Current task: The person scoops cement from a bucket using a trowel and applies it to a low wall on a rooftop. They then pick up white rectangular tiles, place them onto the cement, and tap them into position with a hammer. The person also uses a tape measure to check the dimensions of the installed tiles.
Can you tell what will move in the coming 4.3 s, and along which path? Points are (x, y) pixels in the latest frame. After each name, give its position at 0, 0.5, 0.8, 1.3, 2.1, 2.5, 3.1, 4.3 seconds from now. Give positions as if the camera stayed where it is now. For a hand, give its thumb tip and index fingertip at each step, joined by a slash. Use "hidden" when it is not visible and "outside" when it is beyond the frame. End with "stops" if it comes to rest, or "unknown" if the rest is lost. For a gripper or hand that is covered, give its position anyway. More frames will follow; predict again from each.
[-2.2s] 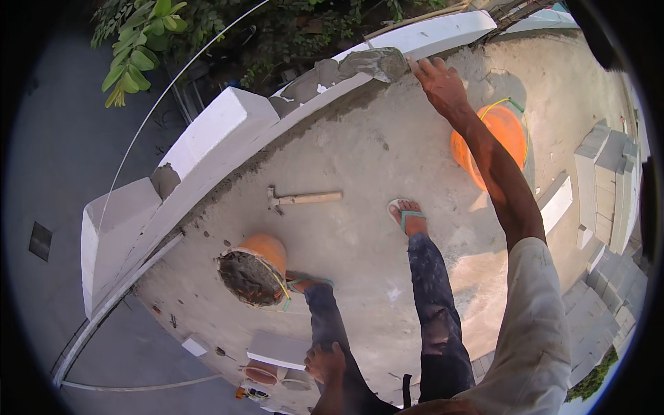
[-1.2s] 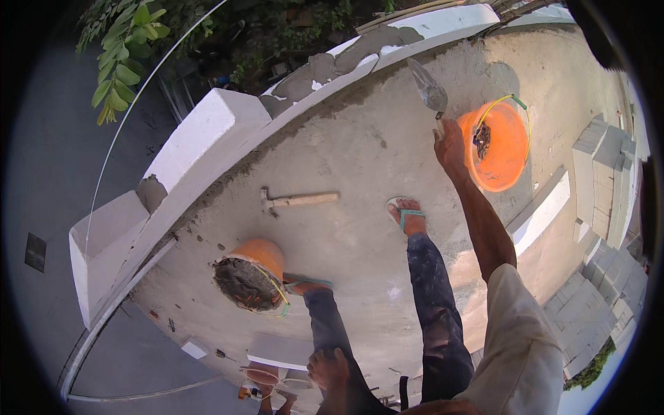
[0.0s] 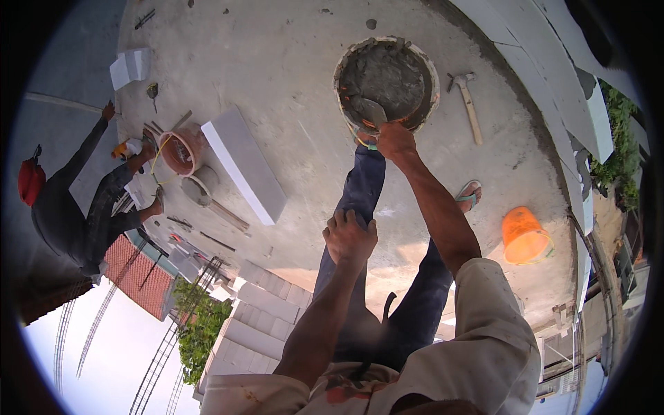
steel trowel with wooden handle: (376, 114) (395, 125) (484, 160) (579, 207) (570, 209) (549, 206) (440, 155) (374, 121)
left hand: (371, 224)/(349, 212) (369, 224)/(347, 211) (371, 228)/(351, 215) (372, 230)/(356, 217) (390, 241)/(374, 228) (388, 239)/(371, 223) (376, 218)/(356, 205) (370, 217)/(348, 206)
right hand: (380, 137)/(383, 134) (407, 149)/(411, 139) (481, 190)/(481, 186) (567, 228)/(575, 224) (552, 215)/(562, 217) (531, 207)/(538, 211) (435, 184)/(439, 183) (390, 144)/(394, 134)

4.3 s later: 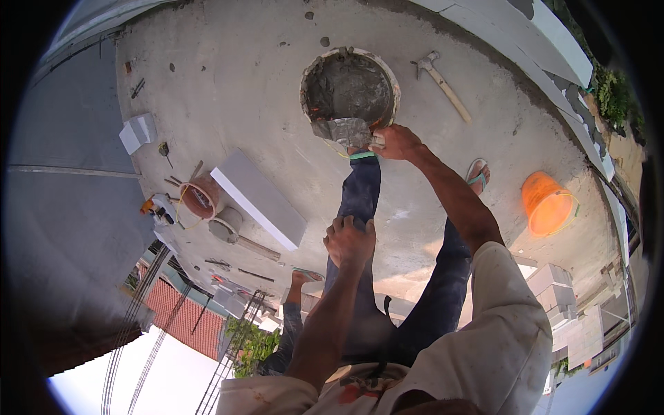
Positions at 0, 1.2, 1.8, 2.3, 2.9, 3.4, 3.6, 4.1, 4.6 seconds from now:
steel trowel with wooden handle: (351, 133) (521, 69) (521, 72) (530, 94) (551, 91) (540, 81) (501, 106) (364, 129) (370, 136)
right hand: (371, 149)/(374, 138) (519, 98)/(519, 101) (514, 111)/(525, 109) (528, 135)/(535, 129) (572, 121)/(557, 124) (557, 109)/(546, 111) (529, 132)/(506, 141) (366, 160)/(373, 158) (425, 280)/(432, 248)

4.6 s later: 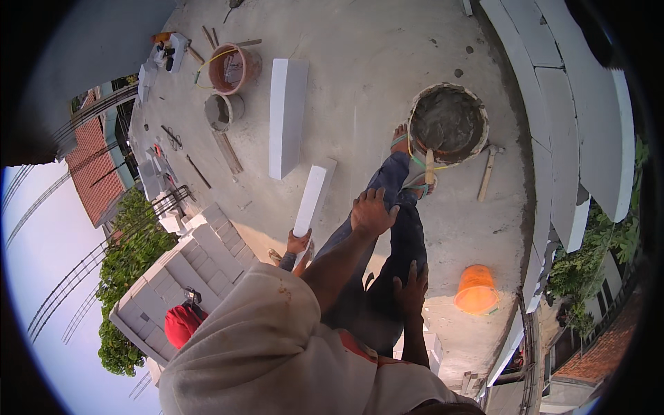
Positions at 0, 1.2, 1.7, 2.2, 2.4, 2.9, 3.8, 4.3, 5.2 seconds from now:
white rectangular block: (313, 197) (314, 184) (301, 192) (388, 382) outside outside (527, 360) (539, 337) (548, 313)
left hand: (394, 209)/(381, 190) (307, 209)/(298, 195) (297, 223)/(282, 196) (310, 337)/(318, 293) (361, 376)/(410, 359) (463, 395)/(510, 377) (515, 340)/(535, 333) (534, 312)/(549, 308) (547, 287)/(560, 286)
right hand: (394, 280)/(416, 261) (386, 280)/(415, 252) (387, 284)/(411, 263) (340, 263)/(381, 220) (368, 304)/(397, 278) (462, 350)/(470, 323) (508, 329)/(508, 302) (520, 308)/(519, 290) (478, 308)/(478, 296)

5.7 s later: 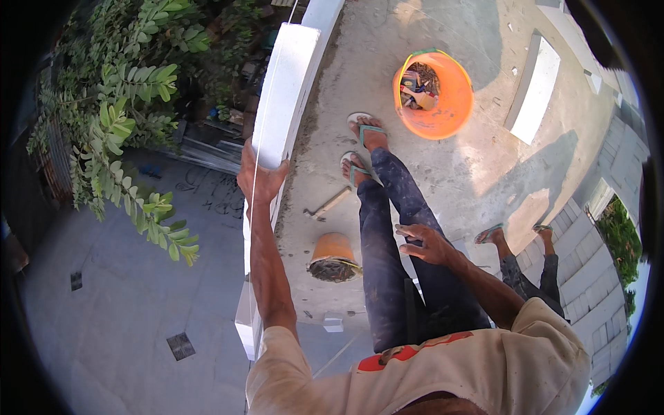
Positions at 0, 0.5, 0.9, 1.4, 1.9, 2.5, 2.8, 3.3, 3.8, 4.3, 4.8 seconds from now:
claw hammer with wooden handle: (329, 203) (329, 203) (329, 203) (329, 203) (325, 207) (334, 213) (372, 209) (410, 86) (359, 30) (357, 28) (358, 22)
white rectangular block: (277, 119) (277, 116) (271, 144) (262, 179) (260, 200) (262, 194) (269, 178) (277, 137) (279, 122) stops
left hand: (287, 162)/(250, 138) (285, 161)/(250, 137) (281, 192)/(247, 170) (272, 220)/(240, 207) (272, 216)/(236, 214) (275, 213)/(239, 207) (276, 210)/(244, 205) (299, 155)/(249, 136) (292, 141)/(256, 123) stops
right hand: (403, 249)/(399, 226) (404, 248)/(399, 227) (411, 243)/(406, 221) (412, 235)/(408, 217) (340, 201)/(330, 194) (349, 216)/(347, 204) (397, 218)/(397, 202) (420, 92)/(416, 67) (354, 26)/(355, 19) (357, 26)/(360, 16) (359, 25)/(362, 10)

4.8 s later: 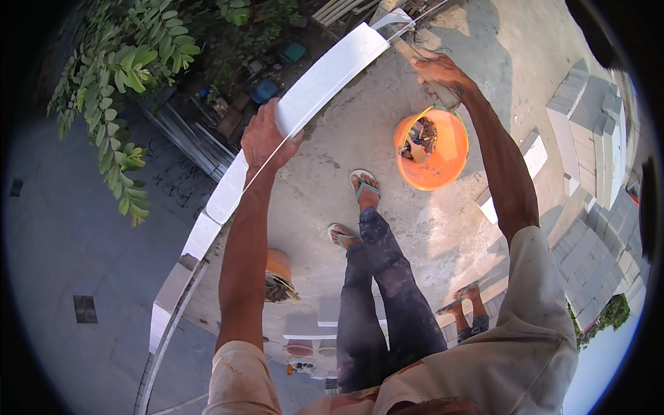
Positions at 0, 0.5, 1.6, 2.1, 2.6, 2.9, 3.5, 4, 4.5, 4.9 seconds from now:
claw hammer with wooden handle: (413, 56) (426, 66) (304, 154) (315, 154) (315, 136) (331, 137) (340, 119) (364, 140) (406, 107) (429, 58)
white rectangular block: (301, 104) (294, 114) (276, 141) (273, 142) (269, 144) (274, 138) (287, 123) (295, 105) (295, 104) (293, 112)
left hand: (298, 132)/(274, 99) (299, 129)/(277, 98) (216, 199)/(212, 193) (218, 199)/(214, 194) (265, 179)/(245, 152) (264, 180)/(245, 155) (259, 184)/(240, 159) (307, 128)/(293, 89) (306, 124)/(295, 89) (312, 123)/(299, 90)
right hand: (411, 59)/(415, 50) (422, 74)/(422, 60) (310, 186)/(321, 174) (318, 186)/(331, 173) (316, 173)/(331, 161) (328, 169)/(343, 155) (340, 155)/(358, 139) (369, 134)/(367, 132) (402, 106)/(401, 102) (422, 61)/(420, 48)

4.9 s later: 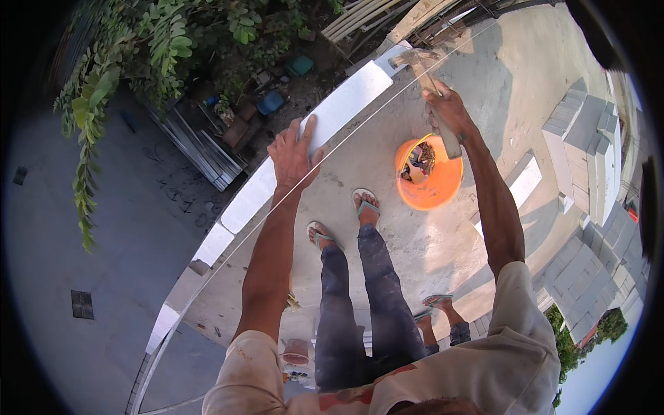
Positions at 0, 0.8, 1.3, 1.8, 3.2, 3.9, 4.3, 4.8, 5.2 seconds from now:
claw hammer with wooden handle: (430, 90) (394, 169) (378, 178) stops
white rectangular block: (306, 138) (300, 143) (292, 163) (292, 163) hidden hidden hidden hidden hidden
left hand: (322, 149)/(312, 118) (326, 148)/(315, 116) (304, 239)/(272, 229) (359, 346)/(370, 338) (334, 361)/(337, 356) (295, 384)/(299, 373) (253, 378)/(251, 373) (246, 377)/(244, 375) (245, 373)/(247, 370)
right hand: (422, 96)/(421, 82) (383, 168)/(387, 167) (450, 271)/(451, 258) (428, 296)/(435, 282) (248, 314)/(245, 314) (274, 347)/(274, 343) (250, 341)/(251, 339) (260, 338)/(263, 341) (257, 353)/(255, 348)

